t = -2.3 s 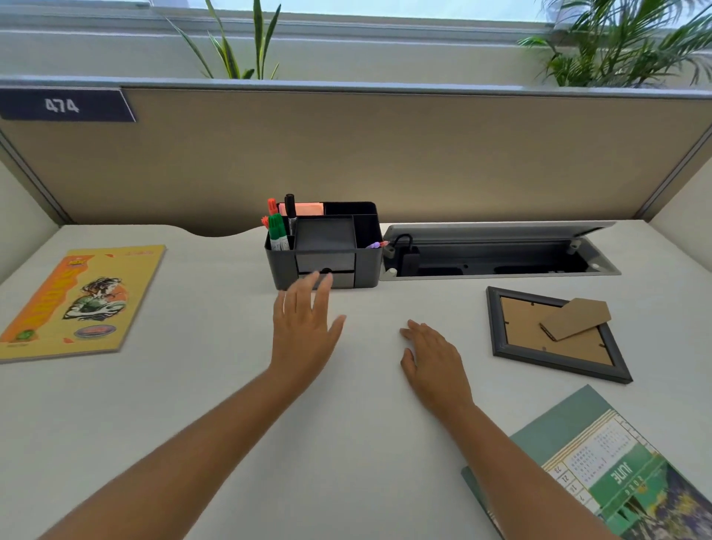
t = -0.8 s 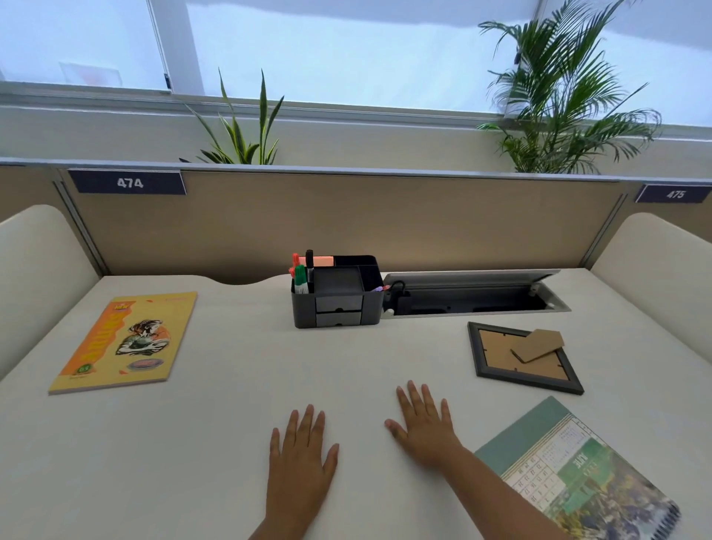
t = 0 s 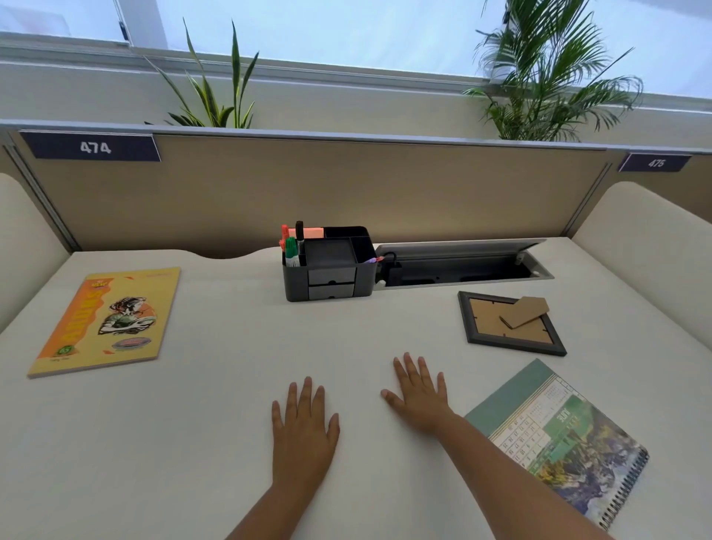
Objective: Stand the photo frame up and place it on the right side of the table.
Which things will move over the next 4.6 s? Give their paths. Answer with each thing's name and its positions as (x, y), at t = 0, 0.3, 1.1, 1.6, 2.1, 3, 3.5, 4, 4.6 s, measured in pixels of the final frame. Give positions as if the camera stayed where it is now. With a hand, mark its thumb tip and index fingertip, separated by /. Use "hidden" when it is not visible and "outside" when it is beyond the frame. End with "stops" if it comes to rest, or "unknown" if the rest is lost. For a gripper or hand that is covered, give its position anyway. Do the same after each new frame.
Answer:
dark wooden photo frame: (511, 322) (511, 322) (511, 322) (512, 325) (513, 336) (557, 282) (569, 315) (547, 332) (554, 324)
left hand: (327, 408)/(316, 409) (325, 413)/(313, 411) (473, 382)/(465, 370) (479, 389)/(467, 385) (483, 394)/(468, 393) (484, 334)/(476, 342) (511, 320)/(522, 324) (503, 325)/(507, 323) (508, 318)/(512, 313)
right hand: (378, 387)/(396, 357) (387, 401)/(394, 363) (521, 346)/(493, 334) (523, 322)/(507, 306) (522, 336)/(509, 315) (566, 295)/(543, 285) (638, 334)/(562, 321) (575, 327)/(541, 339) (571, 347)/(549, 326)

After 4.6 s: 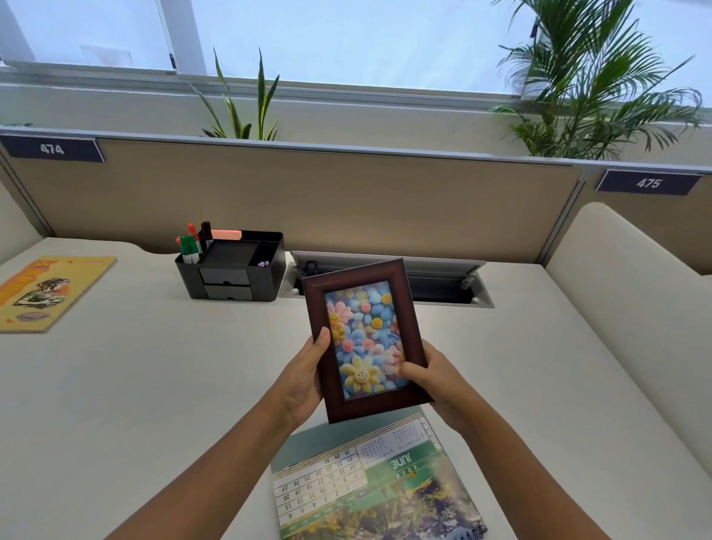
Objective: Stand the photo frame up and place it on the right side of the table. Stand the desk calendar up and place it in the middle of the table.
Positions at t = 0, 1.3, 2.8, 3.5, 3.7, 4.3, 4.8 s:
dark wooden photo frame: (366, 341) (531, 321) (551, 325) stops
spiral-bound desk calendar: (373, 482) (373, 482) (373, 482) (376, 493) (365, 502) (310, 437) (291, 456)
left hand: (328, 329)/(345, 325) (406, 456)/(387, 395) (408, 460)/(388, 392) (312, 482)/(290, 446) (296, 501)/(277, 474) (201, 401)/(209, 396) (177, 359)/(179, 359)
right hand: (389, 371)/(385, 346) (525, 354)/(539, 337) (555, 367)/(576, 370) (444, 459)/(448, 449) (424, 465)/(432, 460) (391, 392)/(416, 374) (404, 349)/(423, 336)

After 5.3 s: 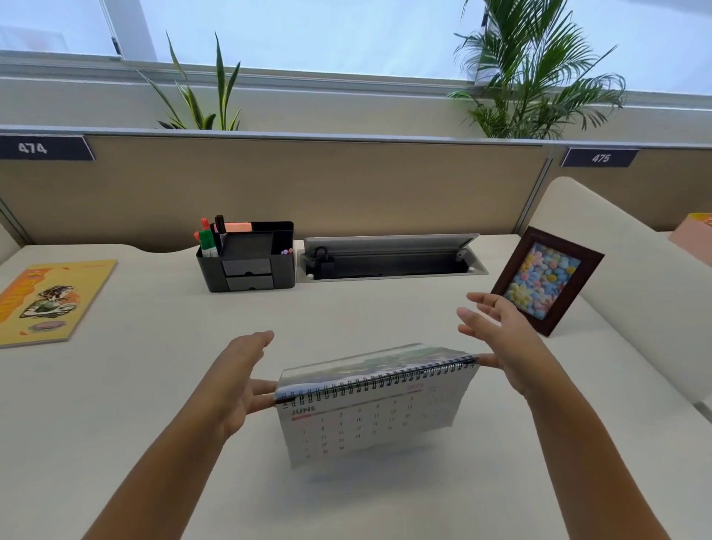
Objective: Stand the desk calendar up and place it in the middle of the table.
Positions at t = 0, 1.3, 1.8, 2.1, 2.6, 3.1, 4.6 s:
spiral-bound desk calendar: (374, 409) (351, 383) (348, 360) (348, 371) (362, 338) (377, 359) (392, 278)
left hand: (273, 334)/(268, 332) (255, 309)/(253, 309) (289, 394)/(272, 384) (289, 422)/(282, 404) (301, 385)/(290, 372) (323, 399)/(315, 382) (344, 320)/(333, 301)
right hand: (460, 306)/(466, 293) (448, 309)/(452, 301) (412, 374)/(415, 373) (408, 386)/(411, 373) (419, 368)/(425, 359) (434, 375)/(425, 372) (432, 294)/(431, 304)

